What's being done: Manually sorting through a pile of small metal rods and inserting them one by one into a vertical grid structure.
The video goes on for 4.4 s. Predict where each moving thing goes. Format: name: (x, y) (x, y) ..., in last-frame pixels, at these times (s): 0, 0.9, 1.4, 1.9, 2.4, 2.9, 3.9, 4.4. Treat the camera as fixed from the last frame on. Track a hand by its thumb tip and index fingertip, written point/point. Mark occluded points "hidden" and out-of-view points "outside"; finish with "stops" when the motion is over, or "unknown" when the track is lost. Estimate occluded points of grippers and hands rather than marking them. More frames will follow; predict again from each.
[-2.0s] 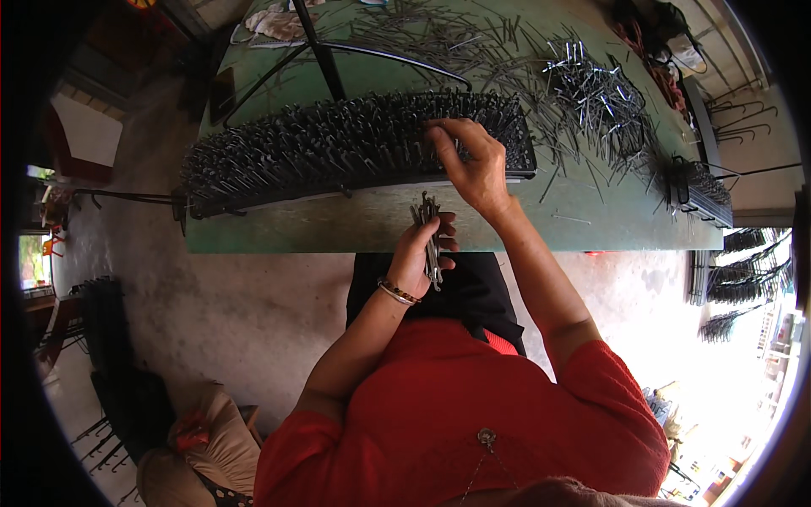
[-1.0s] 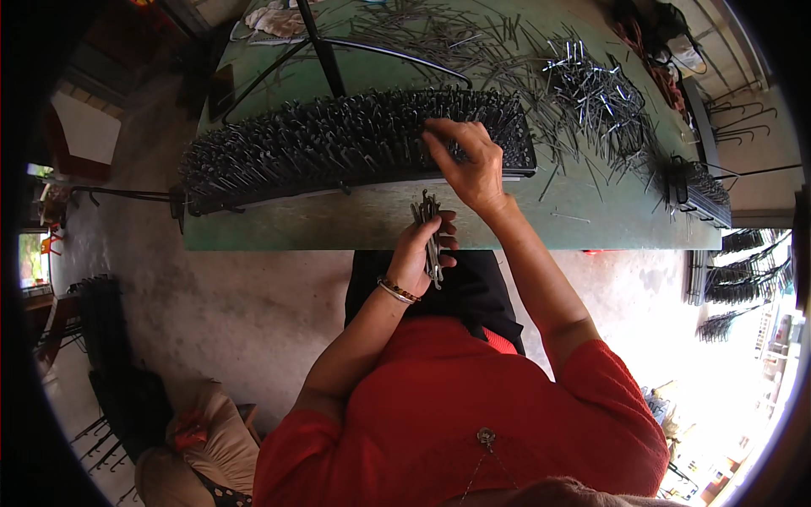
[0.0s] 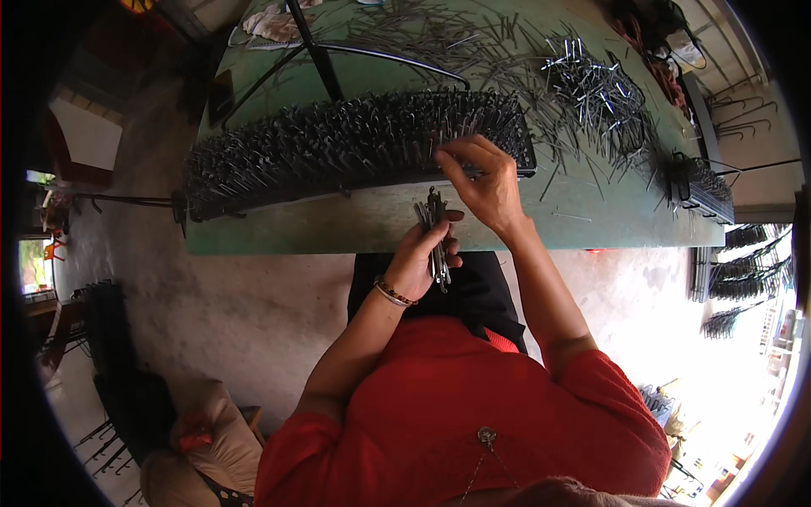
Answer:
right hand: (445, 159)/(447, 150) (487, 131)/(483, 129) (447, 125)/(449, 117) (437, 143)/(438, 132) (449, 194)/(453, 196) (494, 112)/(498, 106) (452, 189)/(456, 180) (484, 124)/(483, 118)

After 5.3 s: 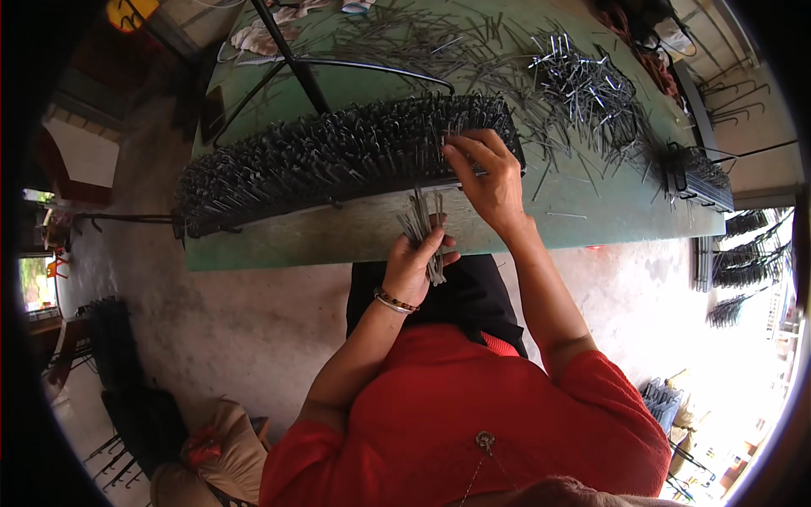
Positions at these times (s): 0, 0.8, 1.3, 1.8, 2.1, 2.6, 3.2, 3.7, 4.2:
bundle of thin metal rods: (426, 233) (425, 235) (422, 234) (432, 239) (434, 239) (434, 238) (434, 237) (452, 234) (455, 227)
thin metal rod: hidden hidden hidden hidden hidden hidden hidden (475, 207) (483, 186)
left hand: (437, 230)/(443, 222) (438, 232)/(444, 222) (434, 227)/(441, 218) (441, 234)/(449, 225) (445, 237)/(454, 225) (444, 235)/(455, 224) (444, 233)/(455, 222) (462, 220)/(473, 214) (473, 216)/(479, 212)
right hand: (447, 156)/(452, 143) (448, 131)/(450, 122) (439, 167)/(443, 155) (466, 138)/(471, 120) (452, 131)/(458, 112) (449, 131)/(455, 116) (448, 164)/(455, 153) (482, 171)/(478, 175) (488, 170)/(481, 171)

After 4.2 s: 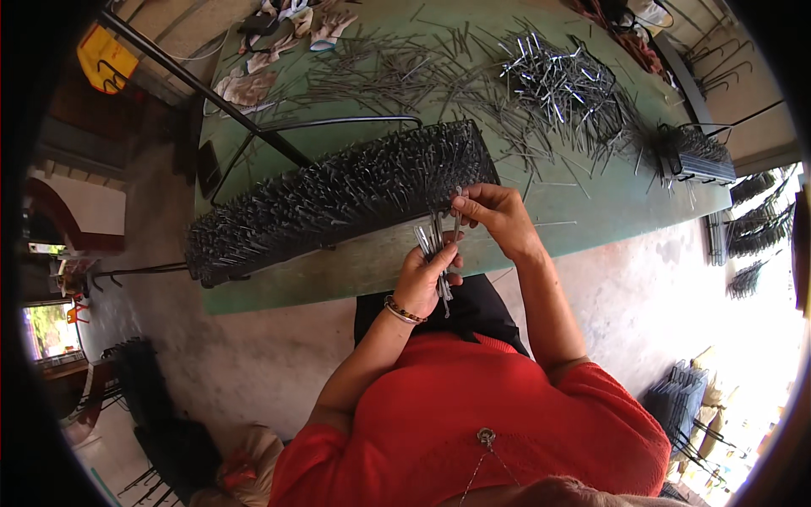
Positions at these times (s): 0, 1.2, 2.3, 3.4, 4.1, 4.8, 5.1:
bundle of thin metal rods: (437, 257) (408, 245) (404, 237) (404, 238) (429, 237) (444, 259) (442, 259)
thin metal rod: (457, 215) (452, 144) hidden hidden hidden hidden hidden
thin metal rod: hidden hidden hidden hidden hidden (466, 244) (495, 196)
left hand: (452, 246)/(459, 239) (419, 240)/(425, 239) (414, 238)/(420, 238) (414, 239)/(420, 239) (443, 247)/(454, 248) (458, 264)/(474, 262) (455, 267)/(467, 264)
right hand: (459, 201)/(455, 201) (462, 144)/(463, 134) (459, 148)/(460, 139) (454, 160)/(452, 147) (496, 179)/(497, 186) (479, 224)/(473, 222) (505, 189)/(505, 185)

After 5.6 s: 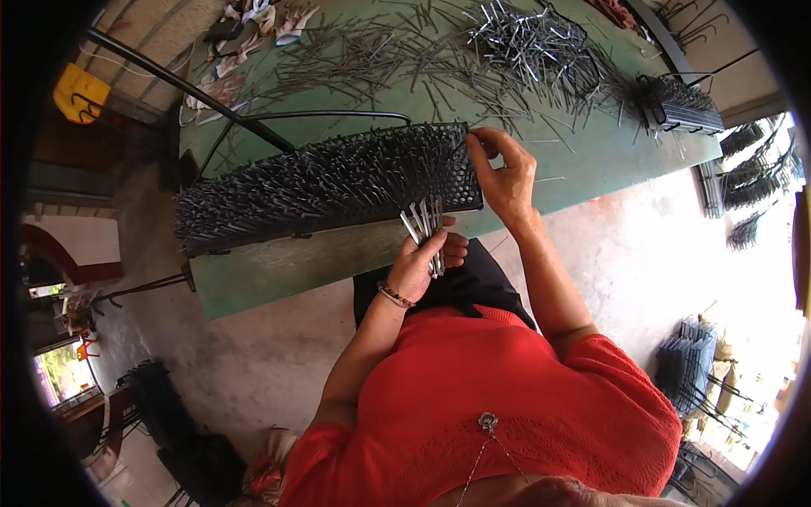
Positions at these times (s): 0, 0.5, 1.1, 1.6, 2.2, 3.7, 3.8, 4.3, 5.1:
left hand: (441, 231)/(453, 224) (442, 222)/(453, 214) (445, 224)/(456, 217) (445, 222)/(456, 215) (443, 215)/(457, 208) (447, 220)/(460, 218) stops
right hand: (474, 141)/(478, 133) (464, 148)/(464, 140) (454, 142)/(457, 136) (451, 141)/(453, 135) (446, 187)/(448, 180) (458, 125)/(460, 118) (457, 128)/(458, 121) (452, 144)/(447, 132) (458, 139)/(453, 130)

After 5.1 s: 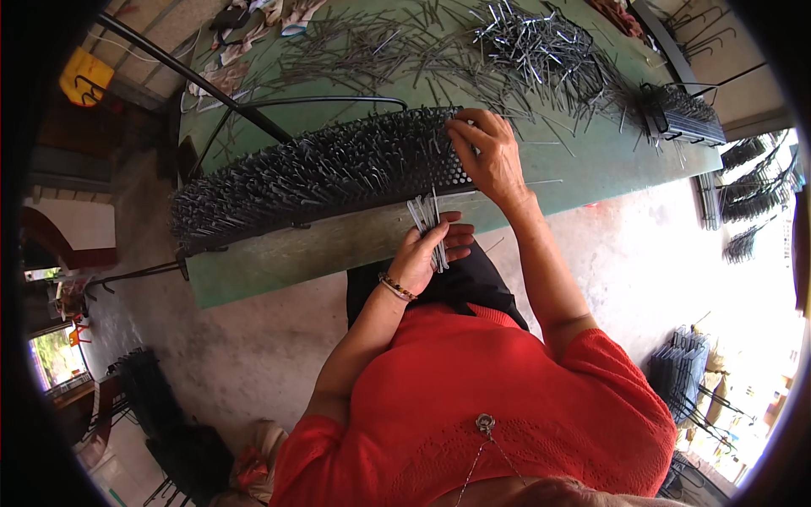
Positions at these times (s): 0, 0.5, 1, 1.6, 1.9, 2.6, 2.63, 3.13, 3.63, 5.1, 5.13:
bundle of thin metal rods: (431, 229) (432, 230) (432, 230) (427, 225) (427, 226) (412, 218) (410, 218) (408, 214) (399, 227) (390, 225) (389, 224)
thin metal rod: hidden hidden hidden (430, 206) (451, 197) (472, 115) (472, 116) (464, 117) (461, 122) hidden hidden
left hand: (444, 222)/(459, 218) (446, 225)/(461, 218) (447, 227)/(461, 219) (439, 218)/(459, 209) (444, 218)/(459, 210) (428, 213)/(447, 215) (425, 212)/(443, 213) (423, 213)/(438, 214) (408, 216)/(415, 214) stops
right hand: (458, 136)/(454, 126) (453, 140)/(445, 128) (460, 151)/(440, 136) (436, 195)/(441, 189) (457, 168)/(455, 171) (486, 95)/(485, 91) (484, 98)/(483, 93) (472, 109)/(474, 100) (468, 120)/(471, 112) (473, 137)/(471, 123) (470, 141)/(468, 127)

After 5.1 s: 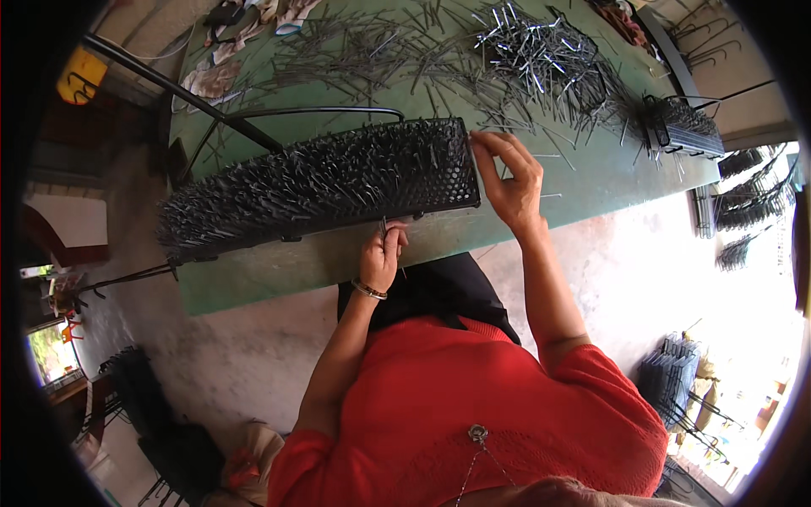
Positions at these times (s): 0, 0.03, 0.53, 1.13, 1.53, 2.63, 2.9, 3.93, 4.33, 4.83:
bundle of thin metal rods: (384, 238) (383, 238) (419, 237) (420, 237) (412, 229) (412, 228) (414, 229) (425, 232) stops
left hand: (398, 230)/(406, 231) (397, 231)/(406, 232) (434, 242)/(452, 249) (432, 239)/(448, 235) (434, 232)/(440, 227) (426, 232)/(440, 232) (429, 233)/(442, 233) (433, 235)/(447, 231) (434, 239)/(445, 234) (443, 237)/(457, 232)
right hand: (474, 153)/(473, 139) (471, 159)/(470, 144) (437, 218)/(432, 216) (477, 136)/(477, 120) (454, 182)/(446, 170) (471, 143)/(470, 130) (458, 149)/(457, 135) (481, 132)/(483, 116) (465, 149)/(466, 138) (443, 195)/(444, 185)

